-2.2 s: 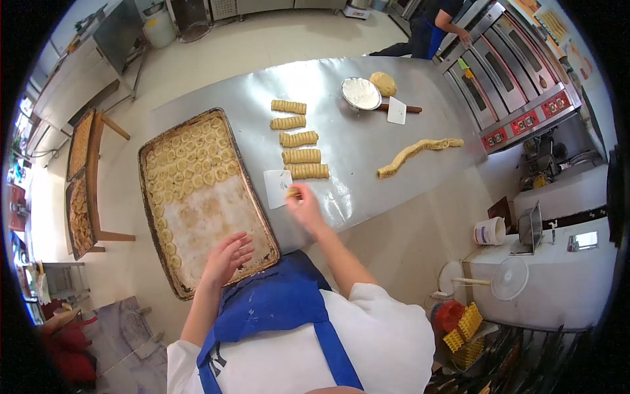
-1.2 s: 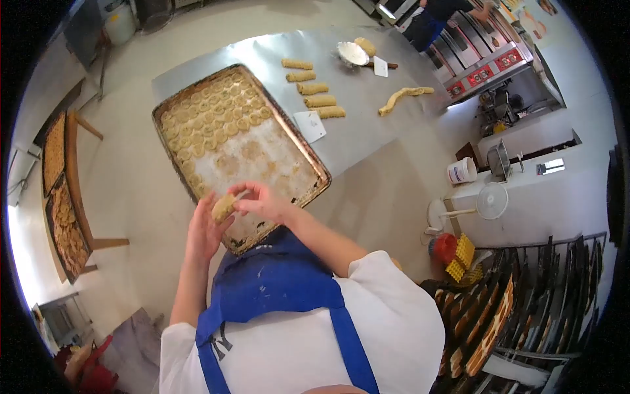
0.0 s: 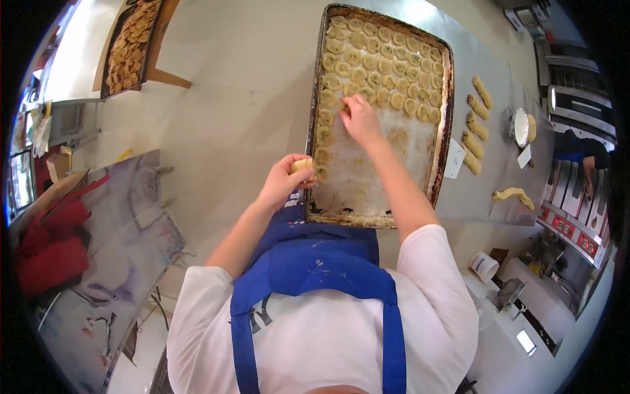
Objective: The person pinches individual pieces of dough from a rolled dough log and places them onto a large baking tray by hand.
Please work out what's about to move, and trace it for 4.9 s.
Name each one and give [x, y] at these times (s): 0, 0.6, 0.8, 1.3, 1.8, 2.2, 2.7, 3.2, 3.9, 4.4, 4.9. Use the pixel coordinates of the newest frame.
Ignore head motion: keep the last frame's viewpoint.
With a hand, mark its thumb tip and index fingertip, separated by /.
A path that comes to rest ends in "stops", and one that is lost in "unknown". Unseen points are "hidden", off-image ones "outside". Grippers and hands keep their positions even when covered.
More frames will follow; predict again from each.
short stack of dough slices: [301, 165] [316, 170] [319, 161] [328, 152] [331, 150] [325, 158] [329, 152] [334, 147] [333, 165] [334, 163] [334, 159]
round dough slice: hidden hidden hidden hidden [365, 123] [360, 107] stops
left hand: [310, 169]/[309, 158] [306, 166]/[318, 155] [316, 166]/[322, 153] [328, 156]/[329, 148] [335, 154]/[335, 144] [327, 160]/[327, 150] [325, 150]/[330, 141] [331, 146]/[335, 138] [337, 170]/[336, 160] [335, 168]/[337, 159] [330, 157]/[332, 152]
right hand: [341, 113]/[343, 102] [336, 81]/[351, 64] [338, 79]/[353, 62] [339, 162]/[335, 144] [362, 129]/[363, 119] [362, 106]/[367, 93] [358, 82]/[371, 64] [344, 157]/[339, 136] [374, 115]/[379, 104] [371, 86]/[381, 74] [368, 92]/[380, 77]

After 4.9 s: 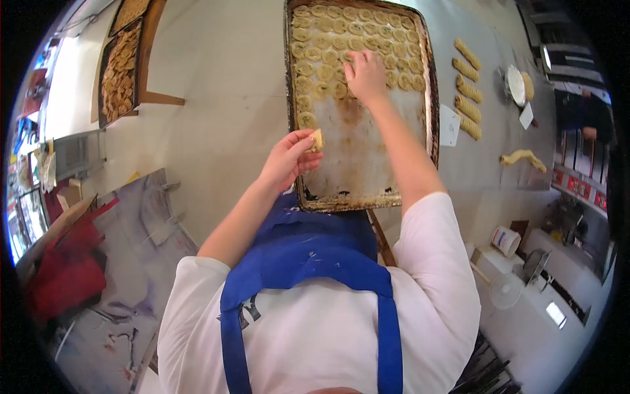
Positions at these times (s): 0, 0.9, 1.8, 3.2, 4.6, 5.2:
short stack of dough slices: [315, 140] [353, 155] [342, 161] hidden [381, 92] [381, 92]
white plastic dough scraper: [449, 125] [449, 125] [449, 125] [449, 125] [467, 149] [469, 137]
left hand: [309, 139]/[312, 134] [363, 154]/[359, 149] [340, 157]/[342, 149] [357, 164]/[353, 154] [430, 164]/[425, 156] [450, 134]/[444, 134]
right hand: [341, 70]/[351, 53] [364, 95]/[367, 82] [353, 64]/[358, 44] [365, 76]/[369, 56] [473, 150]/[471, 149] [475, 138]/[472, 131]

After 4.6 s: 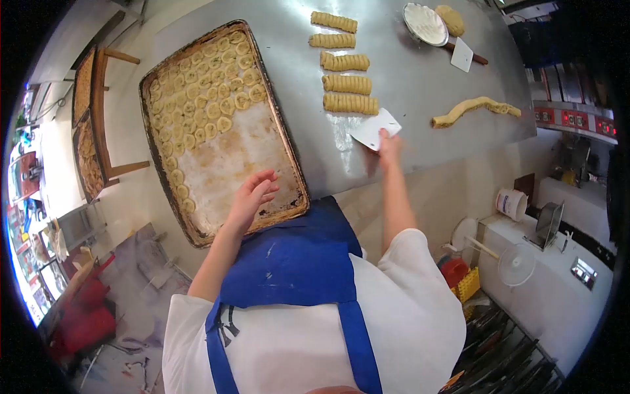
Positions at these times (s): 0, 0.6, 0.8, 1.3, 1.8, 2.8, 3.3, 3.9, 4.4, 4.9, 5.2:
white plastic dough scraper: [375, 129] [348, 119] [279, 149] [313, 104] stops
sliced dough log: [350, 103] [344, 100] [258, 153] [243, 187] [224, 202] [213, 212] [214, 214] [213, 209] [215, 215] [211, 223] [213, 224]
left hand: [267, 180]/[271, 171] [272, 140]/[284, 138] [246, 128]/[287, 124] [208, 169]/[257, 157] [204, 183]/[237, 174] [190, 204]/[215, 190] [190, 207]/[215, 193] [193, 199]/[221, 188] [192, 210]/[214, 196] [190, 219]/[210, 202] unknown
right hand: [382, 128]/[384, 127] [347, 118]/[346, 111] [293, 160]/[282, 145] [281, 161]/[282, 129] [243, 184]/[237, 175] [221, 108]/[214, 90] [218, 107]/[213, 88] [223, 188]/[221, 183] [230, 164]/[222, 149] [211, 151]/[199, 134] [210, 152]/[198, 136]

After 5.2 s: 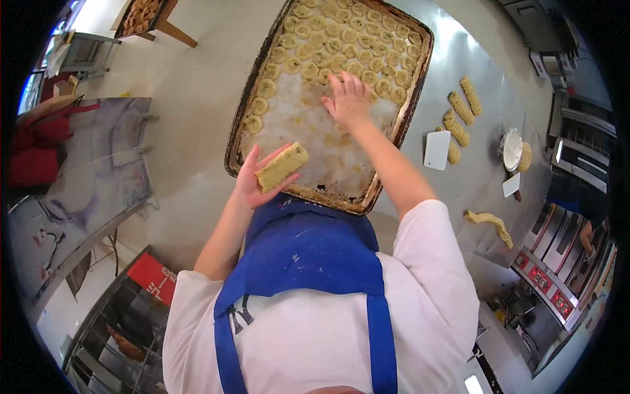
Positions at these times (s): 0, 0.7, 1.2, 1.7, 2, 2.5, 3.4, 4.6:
sliced dough log: [286, 168] [290, 174] [297, 176] [298, 174] [299, 176] [300, 165] [292, 163] [287, 173]
round dough slice: [342, 123] [341, 122] [348, 130] [388, 112] [390, 111] stops
right hand: [324, 99]/[332, 77] [345, 124]/[351, 119] [349, 128]/[353, 119] [389, 109]/[389, 101] [389, 113]/[389, 105] [331, 158]/[321, 141] [339, 143]/[341, 132] [325, 114]/[332, 89]

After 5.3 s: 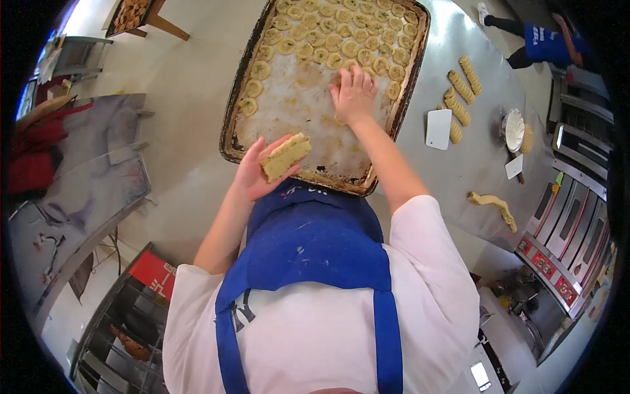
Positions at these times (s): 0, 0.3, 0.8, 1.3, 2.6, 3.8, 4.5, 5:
sliced dough log: [285, 157] [288, 161] [288, 163] [286, 165] [279, 148] [226, 113] [210, 120] [217, 104]
round dough slice: [340, 119] [340, 119] [340, 119] [342, 119] [375, 82] hidden hidden hidden
left hand: [261, 136]/[293, 136] [266, 141]/[296, 140] [265, 143]/[295, 142] [265, 145]/[293, 143] [254, 120]/[297, 131] [203, 90]/[241, 94] [190, 101]/[222, 104] [198, 79]/[237, 90]
right hand: [332, 86]/[342, 69] [335, 87]/[345, 72] [348, 108]/[359, 96] [341, 124]/[343, 109] [305, 144]/[298, 123] [276, 67]/[283, 55] [276, 38]/[289, 18] [238, 104]/[237, 87]

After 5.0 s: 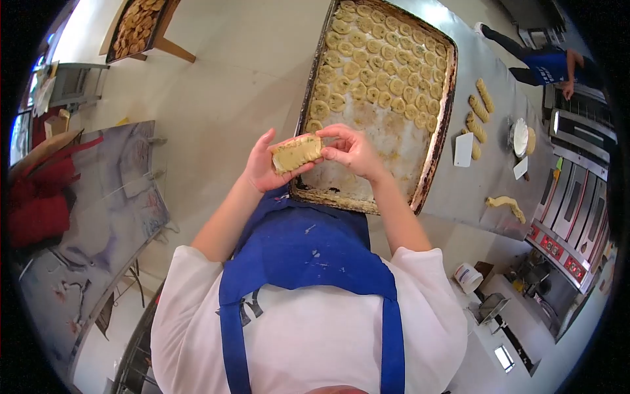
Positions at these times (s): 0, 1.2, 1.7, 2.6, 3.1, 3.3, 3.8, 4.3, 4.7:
sliced dough log: [296, 154] [304, 157] [309, 156] [312, 150] [314, 157] [313, 157] [316, 147] [328, 153] [319, 150]
round dough slice: hidden hidden hidden hidden hidden hidden hidden [342, 156] [384, 118]
left hand: [268, 126]/[310, 137] [280, 140]/[308, 142] [298, 138]/[319, 138] [321, 158]/[322, 145] [313, 150]/[319, 142] [303, 143]/[320, 142] [314, 140]/[321, 136] [334, 158]/[333, 148] [329, 158]/[327, 149]
right hand: [323, 156]/[317, 137] [346, 85]/[354, 67] [351, 81]/[360, 67] [364, 120]/[368, 111] [367, 89]/[376, 75] [362, 89]/[373, 73] [344, 118]/[342, 105] [346, 161]/[346, 147] [380, 121]/[385, 110]

